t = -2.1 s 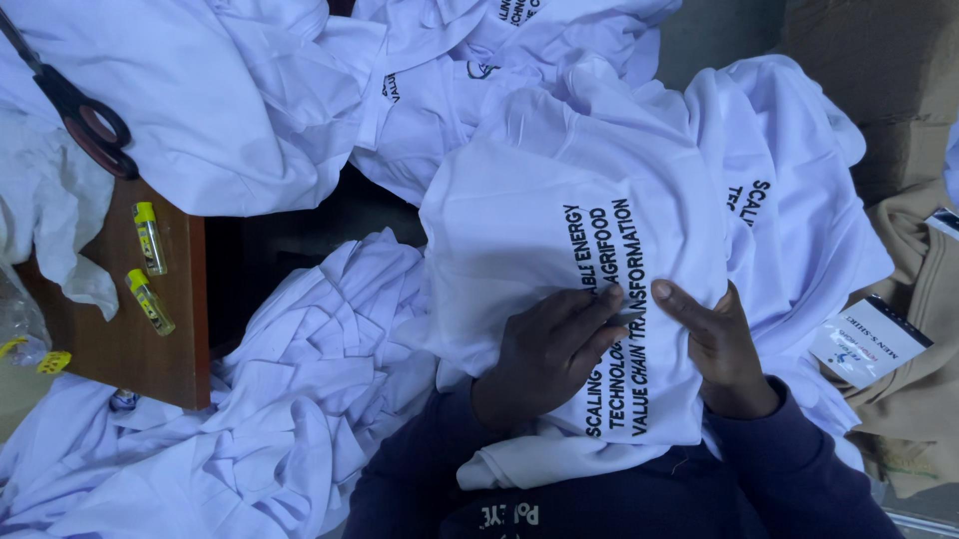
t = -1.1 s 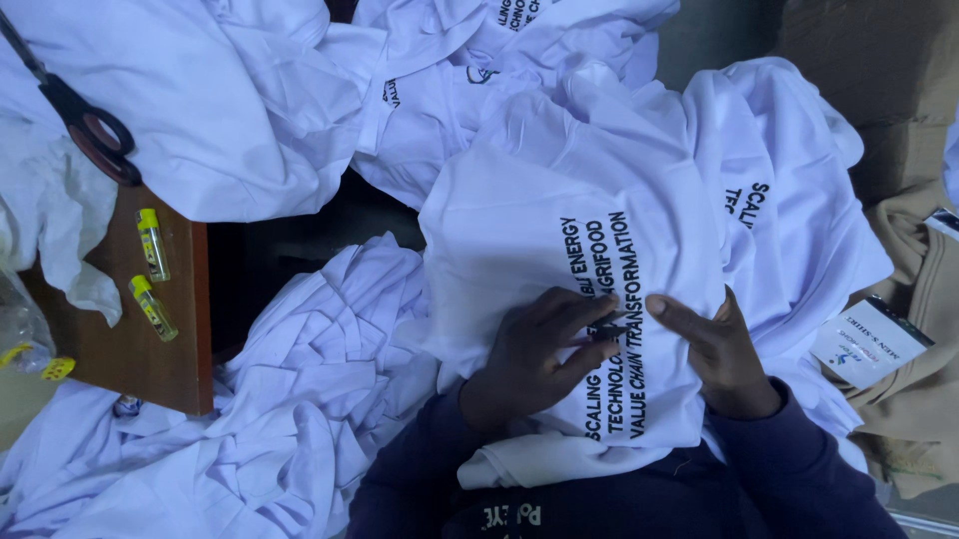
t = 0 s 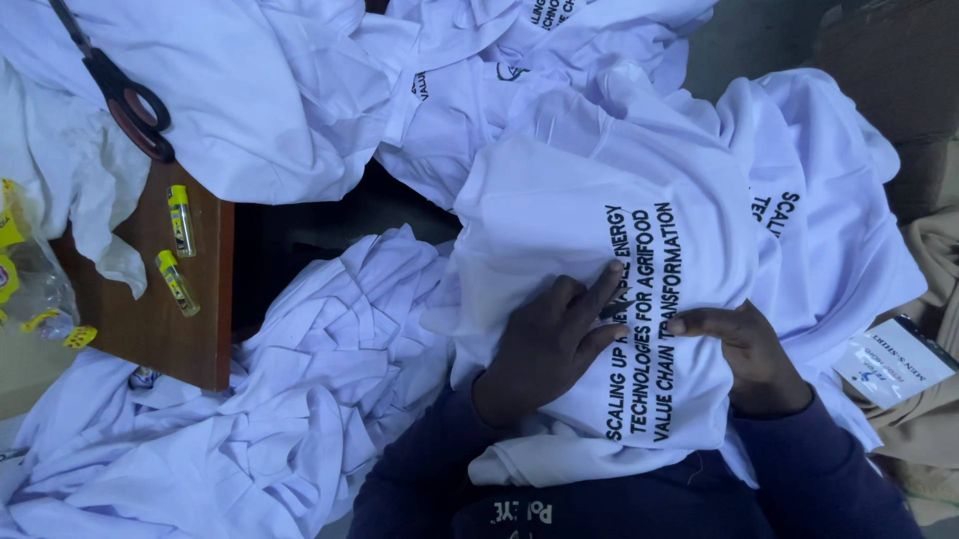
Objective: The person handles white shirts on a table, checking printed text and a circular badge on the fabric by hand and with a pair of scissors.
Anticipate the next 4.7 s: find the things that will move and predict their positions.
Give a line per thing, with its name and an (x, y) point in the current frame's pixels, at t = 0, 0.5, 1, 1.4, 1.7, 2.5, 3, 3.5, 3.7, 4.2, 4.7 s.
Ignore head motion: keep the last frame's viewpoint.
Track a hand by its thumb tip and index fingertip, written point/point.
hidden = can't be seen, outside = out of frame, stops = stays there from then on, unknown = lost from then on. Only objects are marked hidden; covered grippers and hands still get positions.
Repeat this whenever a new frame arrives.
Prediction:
small dark thread snips: (607, 310) (604, 314) (604, 316) (606, 313) (607, 315) (604, 313) (602, 318) (601, 319) (605, 315) (600, 330) (602, 325)
left hand: (624, 332)/(615, 270) (605, 324)/(607, 288) (604, 324)/(610, 288) (609, 324)/(612, 287) (606, 324)/(612, 288) (605, 319)/(612, 288) (606, 326)/(608, 290) (603, 326)/(609, 292) (608, 322)/(613, 291) (605, 337)/(605, 304) (601, 331)/(608, 300)

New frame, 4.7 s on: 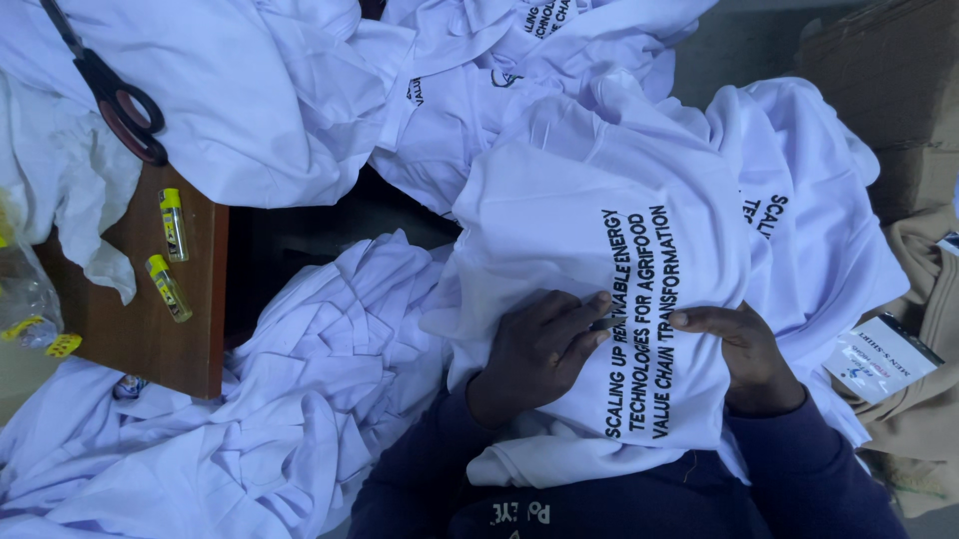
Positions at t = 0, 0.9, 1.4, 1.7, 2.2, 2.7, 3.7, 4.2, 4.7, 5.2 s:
white shirt with black lettering: (631, 269) (636, 271) (633, 269) (639, 301) (640, 299) (621, 272) (637, 266) stops
small dark thread snips: (601, 323) (603, 321) (604, 312) (596, 383) (643, 396) (639, 357) (630, 270) (630, 273) (611, 273) (594, 272)
left hand: (600, 329)/(607, 298) (604, 328)/(614, 305) (602, 320)/(614, 301) (623, 432)/(625, 347) (634, 403)/(678, 382) (529, 235)/(512, 176) (621, 287)/(632, 238) (628, 286)/(634, 243) (618, 278)/(624, 242) (598, 282)/(599, 240)
right hand: (682, 361)/(678, 324) (680, 361)/(679, 322) (682, 363)/(677, 324) (713, 421)/(701, 397) (663, 294)/(650, 240) (669, 288)/(666, 236) (706, 288)/(686, 244) (693, 287)/(676, 238) (691, 290)/(664, 244) (709, 280)/(683, 240)

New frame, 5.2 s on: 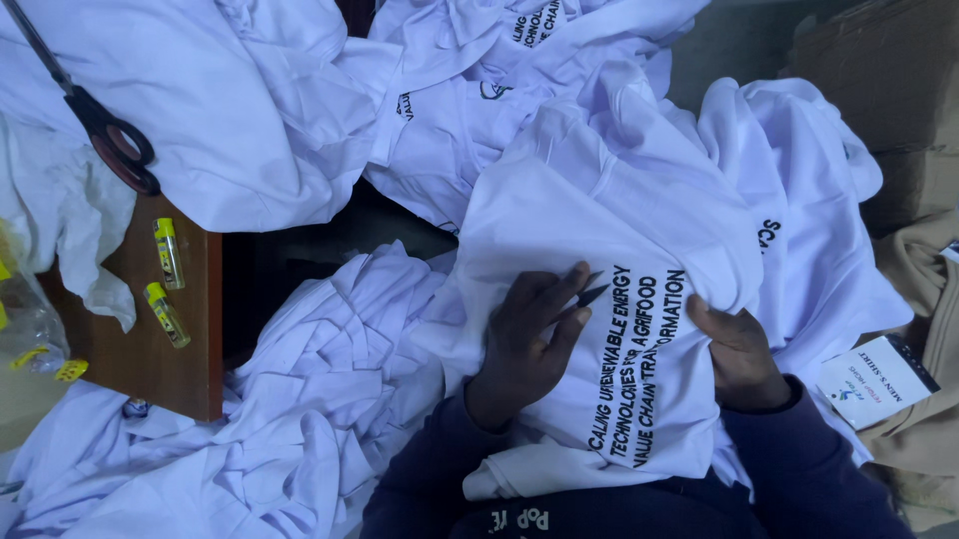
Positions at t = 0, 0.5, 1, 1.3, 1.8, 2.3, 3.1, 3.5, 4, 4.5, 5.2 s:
small dark thread snips: (580, 301) (594, 328) (587, 334) (598, 328) (591, 324) (587, 322) hidden hidden (643, 292) stops
left hand: (585, 310)/(585, 269) (591, 335)/(599, 307) (587, 339)/(593, 312) (595, 333)/(607, 314) (584, 326)/(598, 311) (586, 329)/(594, 302) (637, 350)/(678, 311) (634, 277)/(651, 231) (641, 305)/(657, 260) (643, 298)/(653, 262) (638, 292)/(651, 270)
right hand: (700, 301)/(673, 261) (696, 285)/(642, 270) (711, 276)/(664, 267) (699, 278)/(650, 266) (712, 282)/(667, 268) (701, 281)/(656, 266) (708, 272)/(653, 248) (725, 275)/(685, 257) (713, 250)/(693, 241) stops

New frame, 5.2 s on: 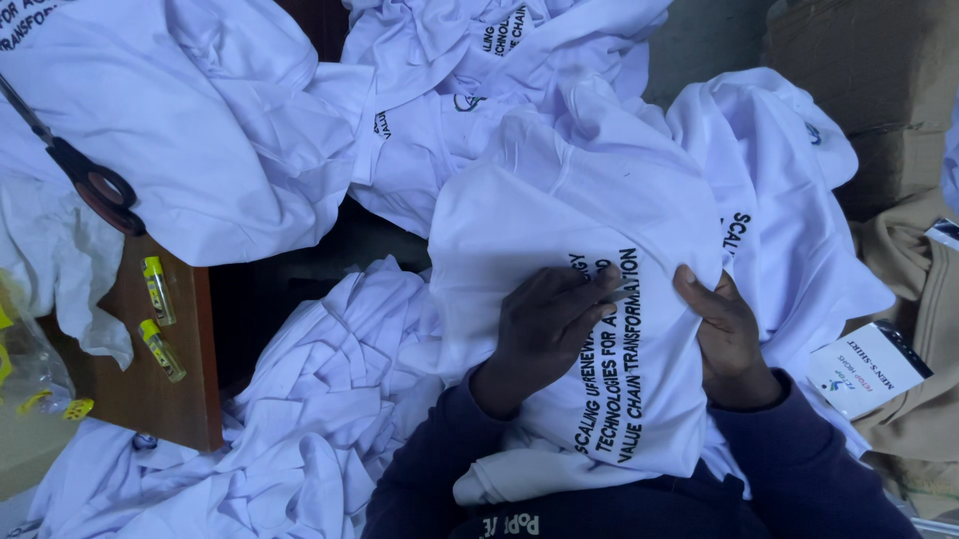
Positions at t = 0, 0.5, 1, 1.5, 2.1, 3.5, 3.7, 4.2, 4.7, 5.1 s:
white shirt with black lettering: (602, 287) (597, 287) (601, 295) (588, 302) (605, 295) (608, 292) (613, 283) (605, 265) (595, 278) (605, 267)
small dark thread snips: (610, 296) (581, 276) hidden hidden (570, 367) (554, 346) (606, 455) (603, 416) (600, 380) (598, 400)
left hand: (607, 301)/(616, 279) (597, 284)/(596, 244) (508, 338)/(508, 282) (588, 390)/(602, 383) (587, 381)/(566, 334) (560, 359)/(558, 322) (627, 469)/(637, 436) (552, 394)/(583, 394) (603, 389)/(601, 341) (600, 408)/(598, 372)
right hand: (675, 251)/(654, 243) (656, 297)/(647, 254) (689, 328)/(684, 275) (646, 362)/(622, 334) (668, 380)/(654, 345) (672, 351)/(658, 326) (688, 312)/(678, 275) (661, 370)/(649, 321) (674, 384)/(648, 379) (678, 386)/(665, 342)

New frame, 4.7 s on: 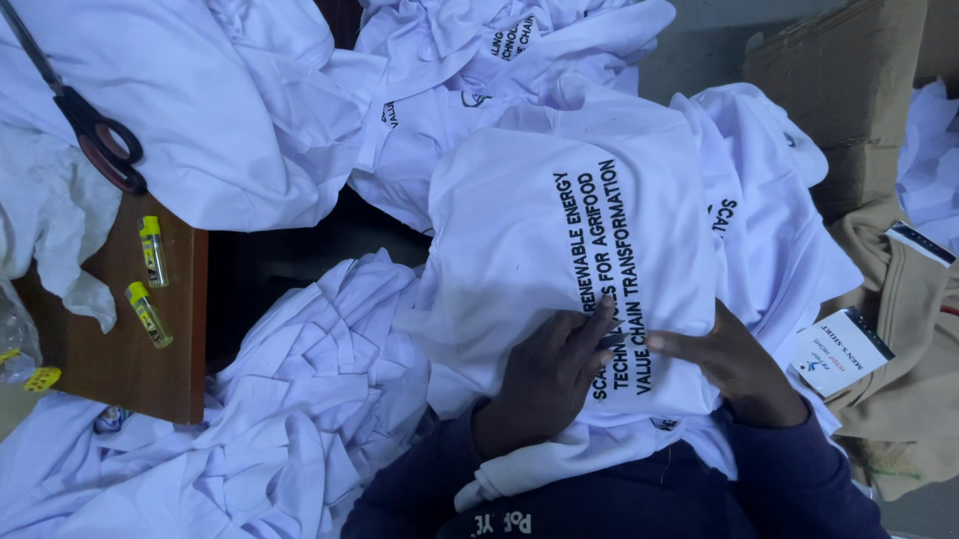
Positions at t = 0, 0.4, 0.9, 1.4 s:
left hand: (607, 353)/(609, 302) (606, 367)/(606, 329) stops
right hand: (672, 350)/(651, 341) (669, 367)/(658, 325) (667, 370)/(660, 325) (657, 373)/(657, 325)

